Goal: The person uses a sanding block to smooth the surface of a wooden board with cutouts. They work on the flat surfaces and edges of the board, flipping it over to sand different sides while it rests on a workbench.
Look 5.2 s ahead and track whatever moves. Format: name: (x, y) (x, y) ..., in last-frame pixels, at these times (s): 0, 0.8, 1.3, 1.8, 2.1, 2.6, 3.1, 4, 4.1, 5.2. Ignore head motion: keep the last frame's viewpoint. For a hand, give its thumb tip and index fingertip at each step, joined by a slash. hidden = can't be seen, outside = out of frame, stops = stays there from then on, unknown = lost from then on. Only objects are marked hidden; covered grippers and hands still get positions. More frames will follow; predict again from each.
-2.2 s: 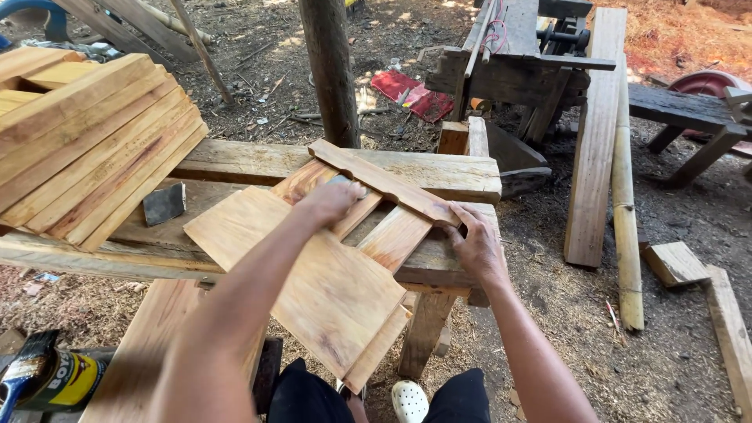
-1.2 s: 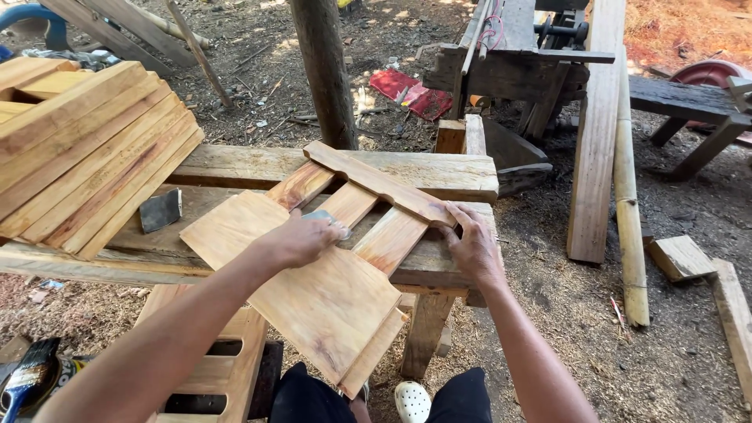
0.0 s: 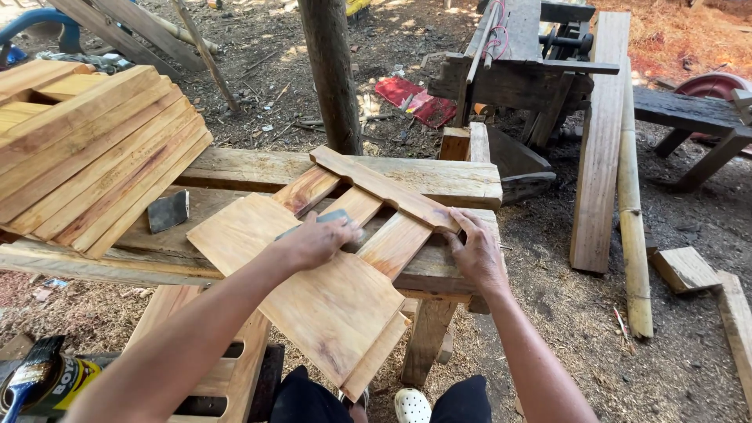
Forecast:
wooden board with three slats and cutouts: (334, 262) (332, 257) (332, 257) (331, 258) (329, 257) (331, 256) (333, 258) (325, 253) (325, 253) (388, 262)
blue-grey sanding pad: (321, 223) (337, 193) (316, 210) (297, 215) (328, 185) (317, 203) (303, 222) (206, 254) (206, 254) (287, 237)
left hand: (338, 242)/(361, 238) (347, 203)/(364, 204) (321, 229)/(337, 227) (312, 229)/(328, 232) (340, 197)/(348, 198) (320, 219)/(333, 221) (320, 237)/(342, 234) (210, 275)/(222, 250) (215, 276)/(223, 250) (310, 240)/(324, 237)
right hand: (443, 234)/(455, 210) (445, 233)/(454, 207) (442, 235)/(454, 209) (443, 232)/(454, 209) (444, 233)/(453, 208) (443, 232)/(454, 207) (445, 233)/(455, 209) (447, 318)/(440, 313) (425, 317)/(414, 318) (459, 212)/(481, 181)

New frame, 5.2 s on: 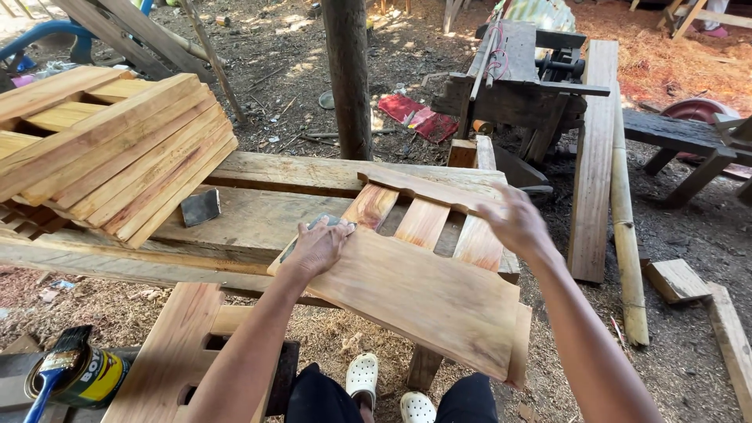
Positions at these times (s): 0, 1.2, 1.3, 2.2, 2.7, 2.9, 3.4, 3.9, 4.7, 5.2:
blue-grey sanding pad: (317, 229) (364, 197) (370, 191) (336, 213) (326, 212) (338, 199) (326, 207) (318, 213) (357, 189) (348, 206)
left hand: (339, 232)/(350, 230) (365, 207)/(385, 212) (375, 202)/(393, 201) (351, 227)/(357, 231) (341, 230)/(342, 233) (345, 213)/(344, 222) (339, 215)/(344, 219) (346, 220)/(356, 224) (364, 197)/(376, 202) (352, 223)/(356, 228)
right hand: (478, 209)/(497, 182) (450, 214)/(459, 188) (452, 214)/(460, 189) (454, 217)/(458, 188) stops

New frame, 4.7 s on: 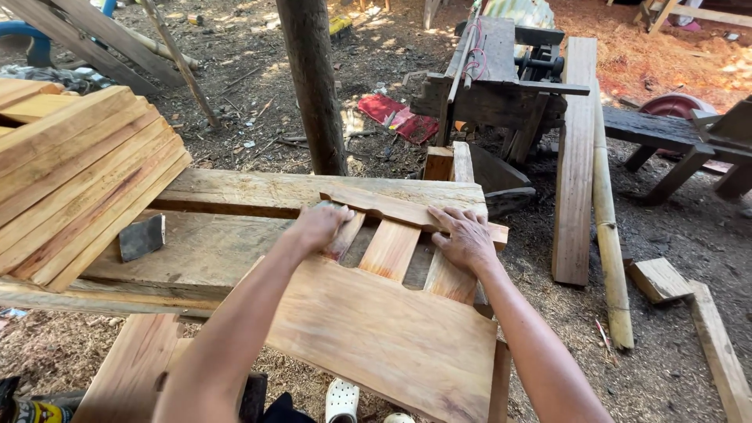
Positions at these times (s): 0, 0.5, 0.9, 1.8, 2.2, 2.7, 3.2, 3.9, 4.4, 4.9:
blue-grey sanding pad: (327, 208) (316, 227) (304, 243) (331, 208) (310, 239) (288, 237) (286, 228) (276, 244) (303, 247) (332, 229)
left hand: (334, 217)/(348, 221) (320, 247)/(326, 251) (319, 259)/(319, 262) (335, 231)/(359, 226) (328, 256)/(337, 258) (303, 253)/(304, 258) (300, 237)/(314, 237) (311, 254)/(323, 258) (327, 257)/(345, 252) (348, 241)/(357, 244)

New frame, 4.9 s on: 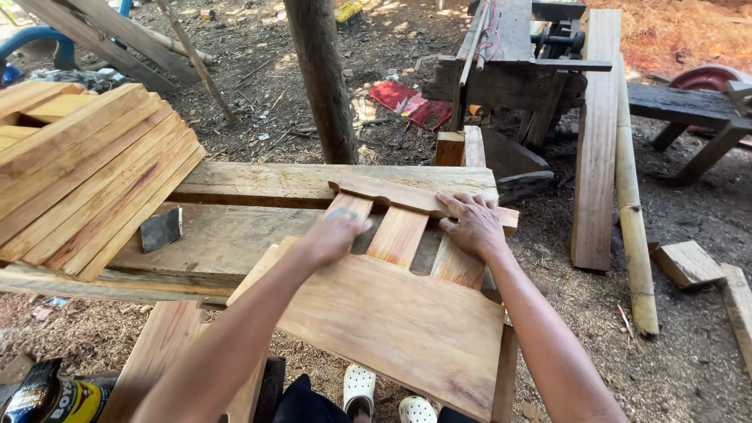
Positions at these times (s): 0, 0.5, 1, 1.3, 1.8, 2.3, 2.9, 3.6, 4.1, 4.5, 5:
wooden board with three slats and cutouts: (384, 271) (385, 272) (383, 271) (384, 272) (387, 270) (389, 275) (384, 271) (350, 282) (318, 285) (325, 272) (326, 261)
blue-grey sanding pad: (340, 216) (341, 202) (324, 197) (294, 230) (303, 219) (266, 390) (289, 378) (283, 420) (200, 417) (211, 419) (226, 415)
left hand: (356, 228)/(365, 230) (342, 217)/(363, 211) (332, 206)/(351, 198) (307, 243)/(330, 236) (318, 232)/(313, 240) (255, 374)/(240, 345) (273, 363)/(279, 349) (244, 412)/(274, 376) outside/(187, 383) outside/(205, 386) outside/(209, 397)
right hand: (442, 223)/(441, 192) (442, 225)/(442, 193) (441, 224)/(441, 192) (443, 223)/(440, 191) (444, 222)/(442, 189) (463, 239)/(460, 217) (498, 341)/(482, 350) (426, 381)/(415, 394) (336, 421)/outside (440, 292)/(435, 272) (418, 267)/(434, 249)

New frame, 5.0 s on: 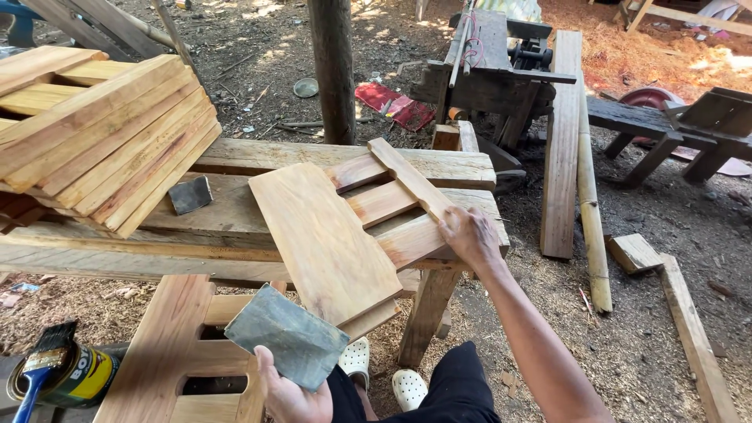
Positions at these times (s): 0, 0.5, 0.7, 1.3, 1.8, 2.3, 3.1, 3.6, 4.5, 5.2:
wooden board with three slats and cutouts: (353, 223) (356, 224) (364, 226) (391, 211) (393, 207) (395, 210) (389, 210) (390, 206) stops
blue-grey sanding pad: (287, 336) (299, 327) (287, 315) (251, 207) (245, 260) (231, 267) (318, 221) (319, 207) (314, 198) (301, 209)
left hand: (255, 350)/(268, 324) (272, 339)/(281, 315) (258, 326)/(266, 306) (232, 209)/(232, 208) (212, 266)/(231, 241) (196, 267)/(217, 242) (345, 220)/(341, 216) (342, 207)/(333, 209) (339, 196)/(327, 205) (322, 212)/(316, 208)
right hand: (438, 226)/(450, 211) (436, 223)/(442, 211) (447, 236)/(448, 219) (457, 300)/(445, 254) (434, 299)/(433, 241) (319, 282)/(365, 256) (427, 192)/(444, 176) (429, 193)/(439, 174) stops

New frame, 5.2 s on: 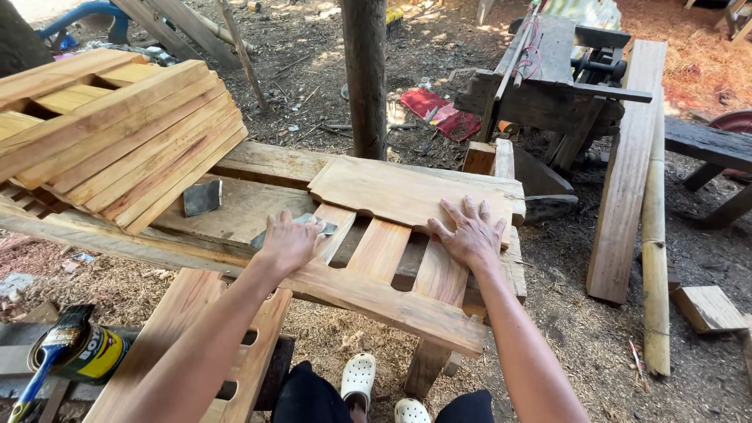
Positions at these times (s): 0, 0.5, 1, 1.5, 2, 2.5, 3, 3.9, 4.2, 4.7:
blue-grey sanding pad: (294, 230) (304, 223) (304, 214) (308, 216) (326, 221) (329, 226) (317, 236) (320, 232) (325, 223) (325, 229)
left hand: (314, 235)/(311, 230) (332, 228)/(320, 226) (326, 216)/(319, 220) (335, 223)/(326, 225) (351, 229)/(341, 225) (354, 231)/(345, 233) (334, 241)/(337, 249) (341, 235)/(338, 239) (347, 221)/(337, 223) (352, 229)/(348, 227)

